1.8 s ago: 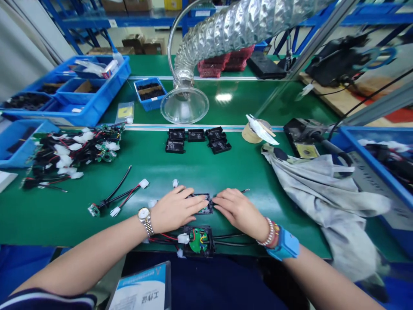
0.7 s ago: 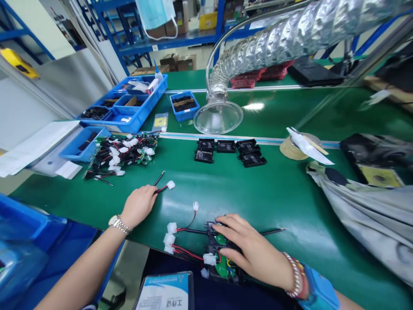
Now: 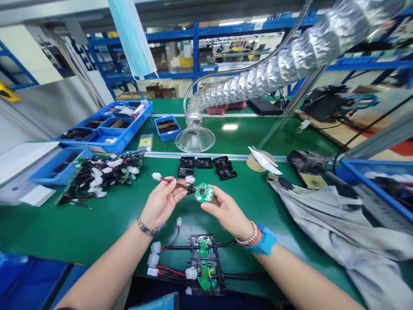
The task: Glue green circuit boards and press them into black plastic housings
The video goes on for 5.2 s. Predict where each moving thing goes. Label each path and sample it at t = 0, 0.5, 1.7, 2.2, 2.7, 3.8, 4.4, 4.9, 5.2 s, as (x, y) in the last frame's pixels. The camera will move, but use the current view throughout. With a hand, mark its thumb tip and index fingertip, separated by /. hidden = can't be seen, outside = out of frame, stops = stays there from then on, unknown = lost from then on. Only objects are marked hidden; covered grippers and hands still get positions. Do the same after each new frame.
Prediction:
round green circuit board with wires: (204, 194) (199, 185) (202, 217) (202, 220) (202, 223) (200, 226) stops
black plastic housing: (226, 174) (226, 174) (227, 180) (208, 196) (208, 204) (212, 201) (220, 199) (206, 201) (200, 203)
black plastic housing: (222, 163) (222, 163) (226, 168) (206, 180) stops
left hand: (176, 180)/(176, 180) (193, 196)/(194, 185) (194, 219)/(195, 222) (195, 223)/(195, 225) (195, 226)/(195, 228) (194, 229)/(195, 231) stops
right hand: (202, 203)/(199, 188) (200, 190)/(197, 186) (229, 175)/(223, 170) (213, 185)/(208, 187) (206, 205)/(201, 198) (211, 195)/(205, 188) (215, 211)/(210, 200) (212, 203)/(211, 195) (199, 208)/(196, 204)

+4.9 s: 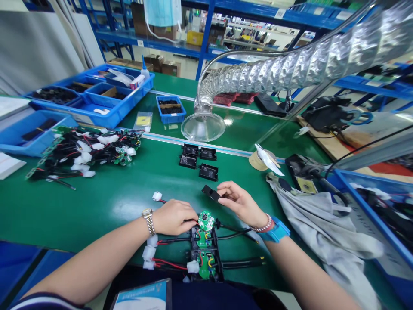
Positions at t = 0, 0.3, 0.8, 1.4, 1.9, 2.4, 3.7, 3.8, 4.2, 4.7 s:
round green circuit board with wires: (206, 220) (207, 220) (205, 206) stops
black plastic housing: (212, 194) (203, 194) (206, 196) stops
white glue tube: (268, 160) (268, 160) (269, 158) (277, 189) (258, 222) (256, 223) (253, 232) (253, 233) (257, 225) (268, 154)
left hand: (196, 220)/(194, 222) (197, 220)/(195, 222) (197, 210)/(197, 215) (197, 208)/(196, 211) (197, 211)/(197, 213) stops
right hand: (220, 196)/(219, 188) (204, 200)/(200, 195) (282, 159)/(269, 164) (287, 177)/(268, 197) (248, 214)/(241, 209) (245, 212)/(239, 212) (237, 217)/(246, 239) (236, 217)/(245, 239) (241, 212)/(245, 233) (276, 147)/(268, 157)

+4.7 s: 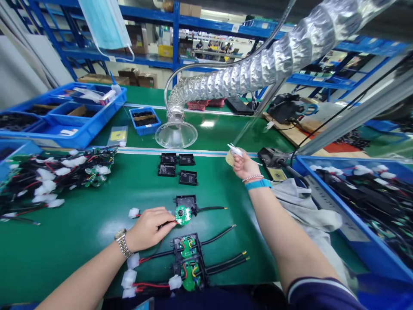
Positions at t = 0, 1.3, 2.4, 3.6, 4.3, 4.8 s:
round green circuit board with wires: (183, 214) (188, 205) (187, 207) (184, 211) stops
left hand: (175, 223)/(177, 223) (177, 204)/(184, 205) (183, 219)/(182, 209) (175, 217)/(184, 205) (172, 201)/(173, 204) (173, 204)/(172, 207)
right hand: (242, 145)/(237, 155) (206, 206)/(198, 204) (201, 206)/(200, 212) (191, 215)/(187, 212) (191, 215)/(188, 213) (188, 215)/(180, 204)

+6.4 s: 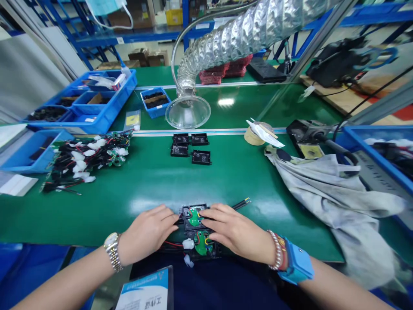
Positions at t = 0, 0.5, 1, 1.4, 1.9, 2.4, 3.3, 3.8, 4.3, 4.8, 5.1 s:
black housing with green circuit board and cables: (204, 244) (198, 227) (86, 244) outside outside hidden hidden hidden hidden hidden hidden
round green circuit board with wires: (195, 218) (195, 215) (66, 218) outside outside hidden hidden hidden hidden hidden hidden
black plastic housing: (195, 216) (194, 215) (64, 222) outside outside hidden hidden hidden hidden hidden hidden
black plastic housing: (201, 158) (201, 158) (201, 158) (201, 158) (201, 158) (201, 158) (203, 157) (206, 174) (201, 196) stops
black plastic housing: (199, 139) (199, 139) (199, 139) (199, 139) (199, 139) (199, 139) (199, 139) (204, 158) (198, 180) stops
black plastic housing: (179, 151) (179, 151) (179, 151) (179, 151) (179, 151) (179, 151) (183, 151) (180, 148) (199, 165) stops
black plastic housing: (181, 139) (181, 139) (181, 139) (181, 139) (181, 139) (181, 139) (182, 139) (177, 136) (198, 153) stops
left hand: (174, 224)/(177, 221) (171, 253)/(175, 227) outside/(12, 261) unknown

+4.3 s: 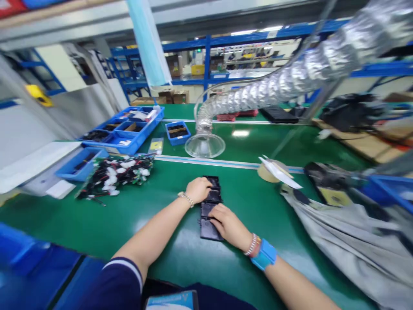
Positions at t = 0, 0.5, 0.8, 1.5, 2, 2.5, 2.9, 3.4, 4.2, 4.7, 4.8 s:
small bunch of wired green circuit boards: hidden hidden hidden (118, 157) (155, 158) (166, 169) stops
round green circuit board with wires: hidden hidden hidden hidden hidden hidden hidden (116, 129) (199, 216) (211, 226) (211, 227)
left hand: (212, 188)/(214, 186) (140, 174)/(136, 155) (140, 174)/(137, 161) (97, 141)/(100, 138) (139, 146)/(139, 145) (135, 163)/(135, 148) (137, 163)/(140, 160) (117, 132)/(124, 134) (192, 226)/(189, 227) (200, 226)/(200, 231) (199, 227)/(199, 232)
right hand: (212, 217)/(208, 219) (214, 216)/(210, 211) (216, 220)/(213, 214) (219, 217)/(215, 212) (203, 216)/(198, 213) (207, 218)/(201, 216) (207, 220)/(201, 217) (201, 202)/(196, 193) (220, 224)/(213, 221) (232, 232)/(227, 230) (232, 234)/(226, 229)

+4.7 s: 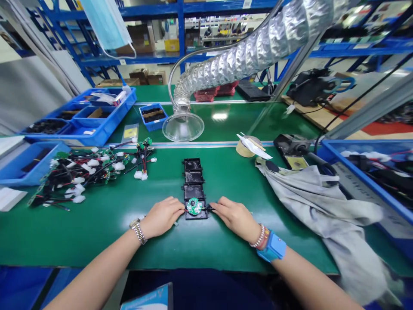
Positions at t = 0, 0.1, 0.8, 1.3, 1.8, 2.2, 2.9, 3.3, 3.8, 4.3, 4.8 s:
white glue tube: (254, 146) (254, 146) (251, 145) (260, 166) (233, 211) (234, 213) (227, 217) (226, 220) (218, 220) (236, 171) (246, 141)
right hand: (214, 208)/(210, 207) (214, 210)/(208, 207) (266, 146)/(253, 153) (269, 156)/(258, 178) (226, 208)/(225, 214) (225, 212)/(223, 206) (219, 212)/(224, 224) (220, 216)/(223, 228) (210, 213)/(215, 230) unknown

